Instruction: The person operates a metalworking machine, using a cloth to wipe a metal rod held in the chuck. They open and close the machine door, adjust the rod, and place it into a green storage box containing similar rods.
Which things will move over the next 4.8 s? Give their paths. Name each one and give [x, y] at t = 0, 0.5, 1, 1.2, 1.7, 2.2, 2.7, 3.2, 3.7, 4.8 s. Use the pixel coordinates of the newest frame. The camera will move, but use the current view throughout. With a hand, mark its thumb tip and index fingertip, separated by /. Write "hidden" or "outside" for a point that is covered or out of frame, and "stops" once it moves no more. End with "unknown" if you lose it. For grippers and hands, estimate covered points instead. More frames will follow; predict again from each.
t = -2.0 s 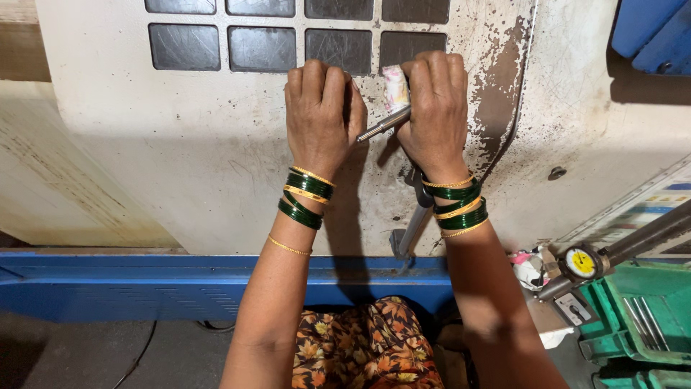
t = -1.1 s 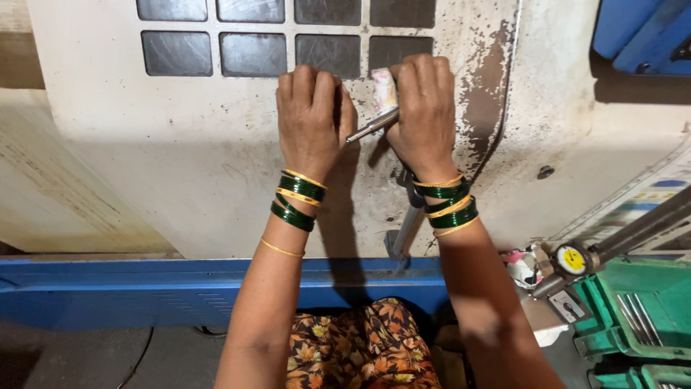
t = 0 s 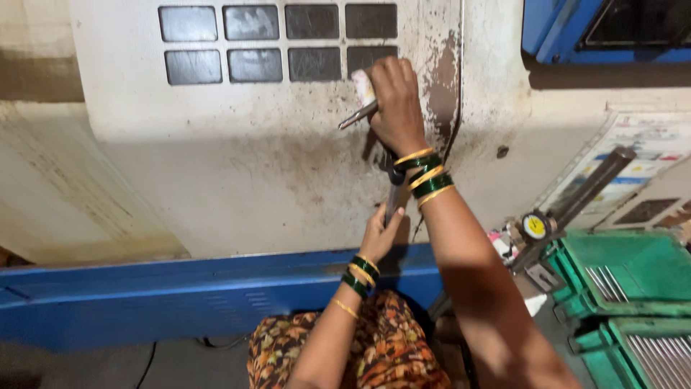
sliding machine door with window grid: [270, 124] [266, 134] [224, 133] [202, 133] [171, 136] [156, 137] [154, 139] [145, 141] [159, 144] [145, 144]
steel rod: [363, 112] [461, 170] [389, 233] [385, 263] [402, 289] [427, 224] [407, 187] [389, 133] [410, 157] [392, 117]
steel rod: hidden hidden hidden hidden [406, 99] [406, 99] [406, 99] [395, 104] [424, 151] [422, 131]
left hand: [401, 210]/[402, 201] [391, 212]/[390, 210] [349, 208]/[347, 216] [330, 206]/[329, 214] [301, 205]/[301, 211] [295, 207]/[295, 213] [289, 212]/[290, 218] [285, 218]/[285, 227] [294, 219]/[295, 231] [284, 221]/[283, 227]
right hand: [380, 96]/[371, 76] [435, 152]/[427, 146] [390, 254]/[381, 244] [393, 279]/[378, 262] [406, 293]/[398, 287] [432, 216]/[424, 214] [399, 174]/[395, 175] [383, 122]/[382, 126] [406, 141]/[402, 145] [401, 126]/[391, 119]

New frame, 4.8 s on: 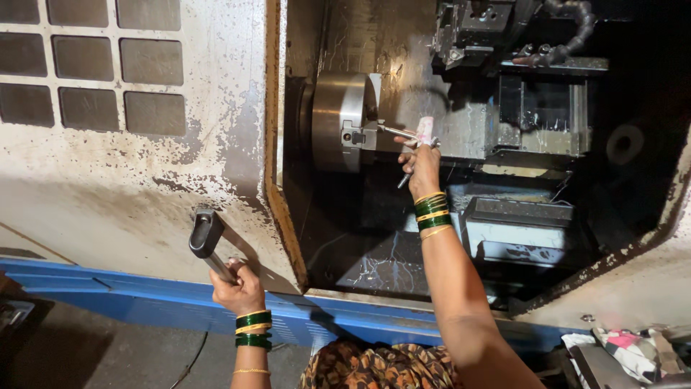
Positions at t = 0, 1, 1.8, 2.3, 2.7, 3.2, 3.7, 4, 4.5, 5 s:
sliding machine door with window grid: [97, 173] [93, 178] [87, 172] [101, 180] [123, 186] [190, 173] [243, 157] [245, 163] [250, 161] [253, 157]
steel rod: [405, 133] [390, 131] [392, 129] [396, 147] [396, 147] hidden hidden hidden hidden hidden
steel rod: [408, 175] [393, 177] [398, 175] [489, 219] hidden hidden hidden hidden outside hidden
left hand: [234, 260]/[233, 266] [229, 263]/[230, 270] [234, 261]/[232, 271] [238, 268]/[237, 270] [270, 268]/[268, 267] [349, 278]/[344, 284] [397, 289]/[388, 293] stops
right hand: [421, 143]/[408, 133] [383, 166]/[414, 128] [386, 165]/[416, 126] [444, 182]/[435, 149] outside outside unknown

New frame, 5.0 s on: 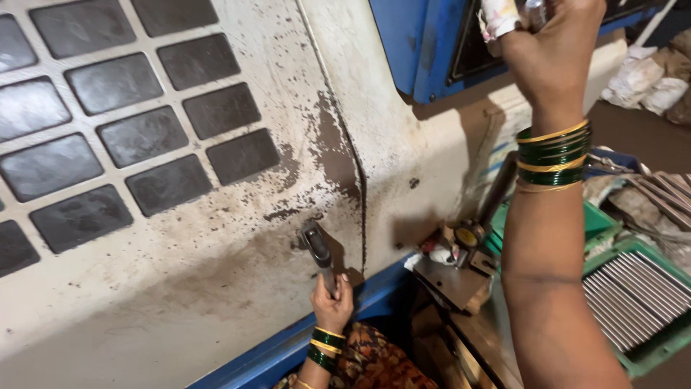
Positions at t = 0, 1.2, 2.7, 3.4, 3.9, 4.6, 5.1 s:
sliding machine door with window grid: [167, 229] [271, 226] stops
steel rod: [534, 11] [458, 267] [448, 267] [448, 262] [452, 254] stops
left hand: [344, 275]/[339, 284] [448, 285]/[446, 281] [442, 281]/[439, 272] [440, 278]/[438, 267] [442, 271]/[441, 261] stops
right hand: [497, 19]/[514, 18] [441, 257]/[439, 254] [435, 264]/[442, 266] [433, 258]/[441, 262] [438, 254]/[449, 259] stops

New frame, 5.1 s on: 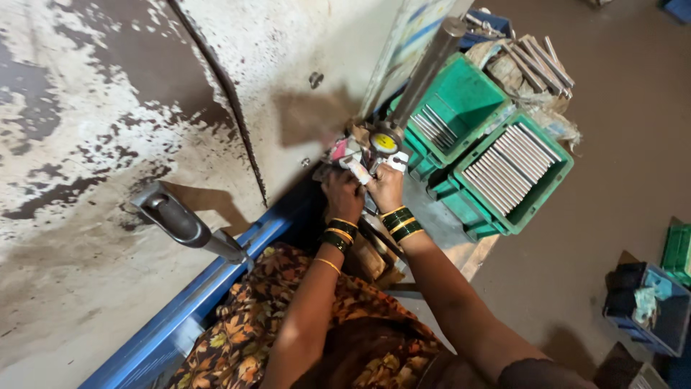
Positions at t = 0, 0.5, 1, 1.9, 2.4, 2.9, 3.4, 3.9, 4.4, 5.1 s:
steel rod: [374, 170] [437, 188] [429, 190] [392, 181] [403, 190] [423, 191] [414, 210] [388, 224] [383, 225] [379, 227]
small dark metal gauge block: hidden hidden hidden hidden hidden hidden [384, 212] [380, 222] stops
left hand: [363, 191]/[360, 180] [394, 229]/[393, 218] [401, 239]/[402, 234] [370, 213]/[372, 196] [384, 210]/[385, 189] [390, 195]/[388, 185] [376, 199]/[383, 205] [374, 200]/[380, 219] stops
right hand: [359, 172]/[372, 177] [422, 196]/[428, 202] [417, 198]/[420, 185] [388, 189]/[399, 181] [395, 199]/[397, 184] [417, 202]/[421, 186] [427, 203]/[423, 203] [404, 203]/[407, 191] [399, 205]/[407, 190] [395, 205]/[400, 181]

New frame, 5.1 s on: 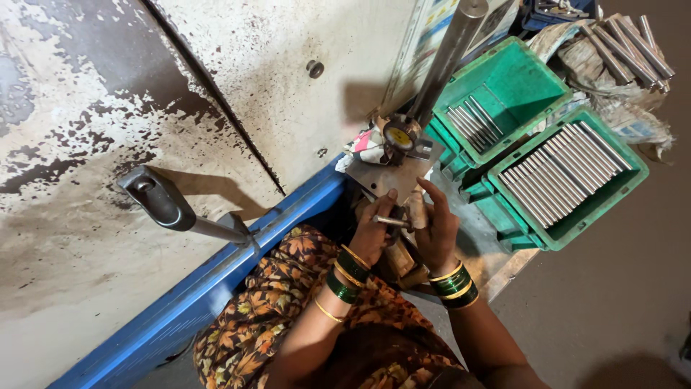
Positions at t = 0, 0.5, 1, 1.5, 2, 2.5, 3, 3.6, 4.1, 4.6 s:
steel rod: [395, 221] [400, 225] [470, 208] [469, 206] [475, 209] [475, 211] [464, 202] [415, 224] [482, 199] [490, 197]
small dark metal gauge block: [395, 218] [393, 216] [407, 187] [419, 169] stops
flat slotted metal snap gauge: [422, 149] [422, 149] [422, 149] [422, 149] [432, 147] [443, 152] [419, 192] [409, 217] [426, 182] [431, 151]
left hand: [391, 192]/[400, 212] [383, 192]/[392, 203] [411, 187]/[403, 176] [424, 184]/[408, 165] [441, 165]/[438, 151] [453, 164]/[454, 160] [420, 185]/[416, 182] [405, 191]/[418, 201] [422, 183]/[427, 168] [442, 168]/[441, 156]
right hand: [414, 200]/[423, 176] [415, 201]/[433, 166] [485, 198]/[508, 168] [486, 197]/[491, 175] [491, 203]/[496, 180] [490, 201]/[494, 181] [477, 189]/[485, 166] [433, 201]/[442, 176] [490, 190]/[501, 165] [505, 187]/[513, 164]

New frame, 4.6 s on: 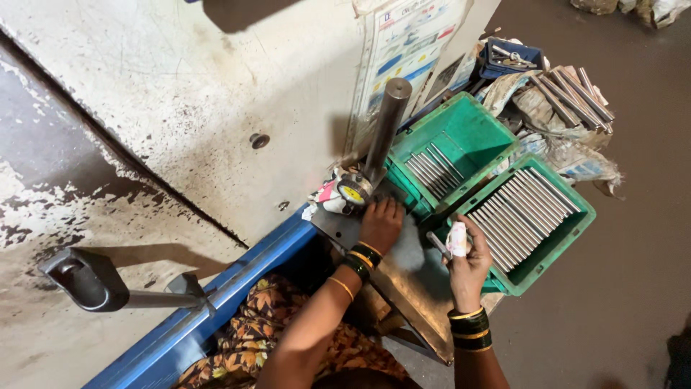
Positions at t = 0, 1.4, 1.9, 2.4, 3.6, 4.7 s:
steel rod: [441, 246] [439, 159] [442, 164] [444, 172] stops
steel rod: hidden hidden hidden hidden [496, 224] [206, 308]
left hand: [399, 214]/[398, 203] [406, 319]/[405, 313] [409, 324]/[410, 315] outside outside outside
right hand: [454, 237]/[460, 216] [440, 162]/[441, 156] [442, 155]/[444, 151] [465, 150]/[472, 137] [502, 227]/[511, 224] [197, 294]/[188, 281]

